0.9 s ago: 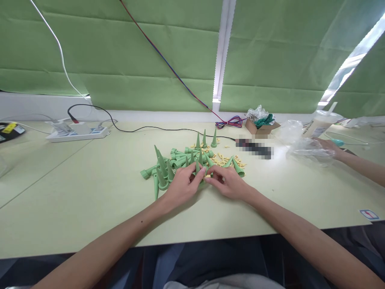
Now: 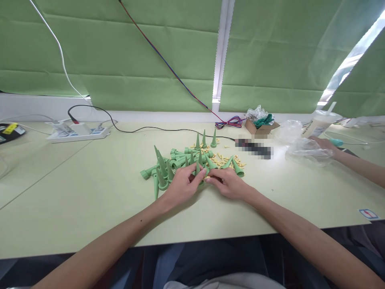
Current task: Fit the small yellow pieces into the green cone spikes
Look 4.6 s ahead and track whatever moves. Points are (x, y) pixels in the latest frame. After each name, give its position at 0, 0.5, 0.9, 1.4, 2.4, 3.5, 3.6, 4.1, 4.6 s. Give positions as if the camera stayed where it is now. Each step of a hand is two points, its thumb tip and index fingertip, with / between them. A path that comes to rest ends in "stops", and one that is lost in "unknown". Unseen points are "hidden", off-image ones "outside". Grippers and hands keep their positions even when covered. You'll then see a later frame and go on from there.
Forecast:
green cone spike: (200, 173) (198, 172) (199, 172) (203, 178) (205, 180) (204, 179) stops
left hand: (206, 170)/(204, 178) (205, 168)/(203, 177) (207, 174)/(205, 176) (203, 179)/(206, 181) (201, 181)/(205, 185) (206, 181)/(204, 187) stops

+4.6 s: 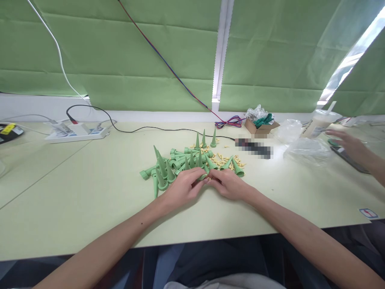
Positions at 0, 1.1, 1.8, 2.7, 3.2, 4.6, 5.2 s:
green cone spike: (203, 177) (205, 176) (208, 185) (217, 172) (226, 161) (222, 140) (222, 138)
left hand: (206, 179)/(205, 186) (211, 178)/(202, 188) (216, 192)/(205, 193) (210, 183)/(209, 188) (214, 196)/(206, 204) stops
right hand: (211, 180)/(211, 183) (213, 171)/(211, 170) (211, 176)/(209, 179) (221, 164)/(222, 170) (226, 145)/(232, 157) (222, 128)/(225, 134) (226, 142)/(226, 143)

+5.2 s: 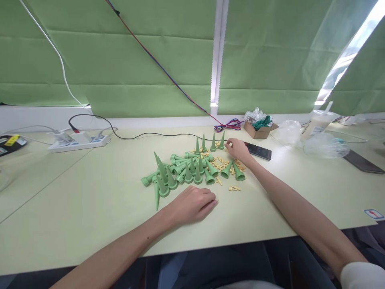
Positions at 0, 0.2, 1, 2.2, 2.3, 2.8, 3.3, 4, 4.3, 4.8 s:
green cone spike: (208, 159) (208, 159) (208, 159) (208, 159) (210, 157) (218, 147) (203, 169) (203, 175) (207, 178) (208, 180)
left hand: (215, 201)/(206, 209) (215, 201)/(206, 209) (216, 202)/(206, 209) (215, 201)/(207, 209) (215, 201)/(207, 209) (211, 186)/(211, 193) (203, 171)/(203, 168) (208, 178)/(198, 187) (211, 184)/(199, 192) (211, 186)/(201, 194)
right hand: (226, 145)/(227, 146) (226, 149)/(226, 150) (221, 145)/(223, 155) (213, 159)/(209, 156) (216, 157)/(211, 154) (226, 151)/(223, 150) (216, 169)/(208, 169) (220, 162)/(216, 162) (222, 159)/(219, 160) (218, 165)/(218, 166)

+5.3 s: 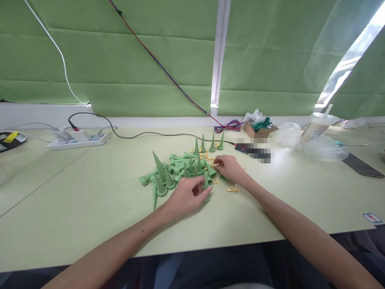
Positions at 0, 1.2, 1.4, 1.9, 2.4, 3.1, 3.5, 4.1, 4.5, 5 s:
green cone spike: (206, 181) (203, 177) (202, 175) (198, 172) stops
small yellow piece: (214, 165) (213, 165) (212, 167) (210, 169) (207, 174) stops
left hand: (210, 189)/(199, 195) (208, 181)/(198, 190) (207, 179)/(197, 188) (203, 173)/(193, 182) stops
right hand: (216, 166)/(215, 167) (214, 167)/(213, 163) (213, 168)/(216, 164) (212, 170)/(216, 173) (210, 176)/(211, 177) (209, 176)/(212, 177) (210, 176)/(212, 178) stops

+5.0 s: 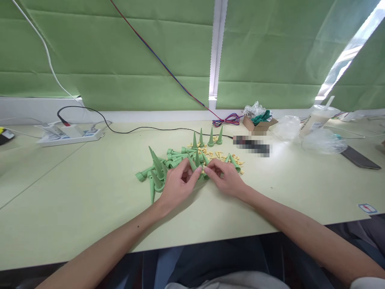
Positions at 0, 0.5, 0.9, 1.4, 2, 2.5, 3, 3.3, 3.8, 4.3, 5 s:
green cone spike: (196, 168) (199, 171) (201, 172) (203, 166) (204, 176) (204, 170) (204, 168) (209, 163) (202, 172) stops
small yellow piece: (203, 168) (205, 168) (207, 166) (210, 163) (210, 168) stops
left hand: (201, 169)/(189, 177) (205, 174)/(203, 173) (204, 177)/(204, 171) (201, 174)/(201, 164) (203, 171)/(196, 181) (205, 173)/(195, 181) (205, 175)/(202, 174) (198, 167)/(199, 177) (199, 164)/(202, 188) (204, 172)/(197, 184) (206, 180)/(200, 182)
right hand: (205, 169)/(210, 175) (207, 168)/(213, 176) (208, 166)/(218, 175) (213, 161)/(222, 173) (213, 166)/(217, 176) (212, 166)/(220, 176) (213, 167)/(222, 177) (217, 162)/(223, 174) (211, 167)/(215, 177) (210, 167)/(217, 179) (209, 168)/(219, 179)

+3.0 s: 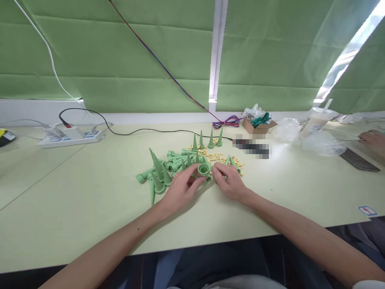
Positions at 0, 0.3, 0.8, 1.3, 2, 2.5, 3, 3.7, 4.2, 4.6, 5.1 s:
left hand: (205, 177)/(203, 176) (198, 168)/(200, 179) (200, 165)/(202, 190) (204, 174)/(197, 186) (206, 182)/(200, 184) (203, 180)/(211, 175) (201, 174)/(199, 174) (207, 176)/(197, 186) (207, 181)/(195, 184) (206, 177)/(200, 175) (202, 169)/(203, 191)

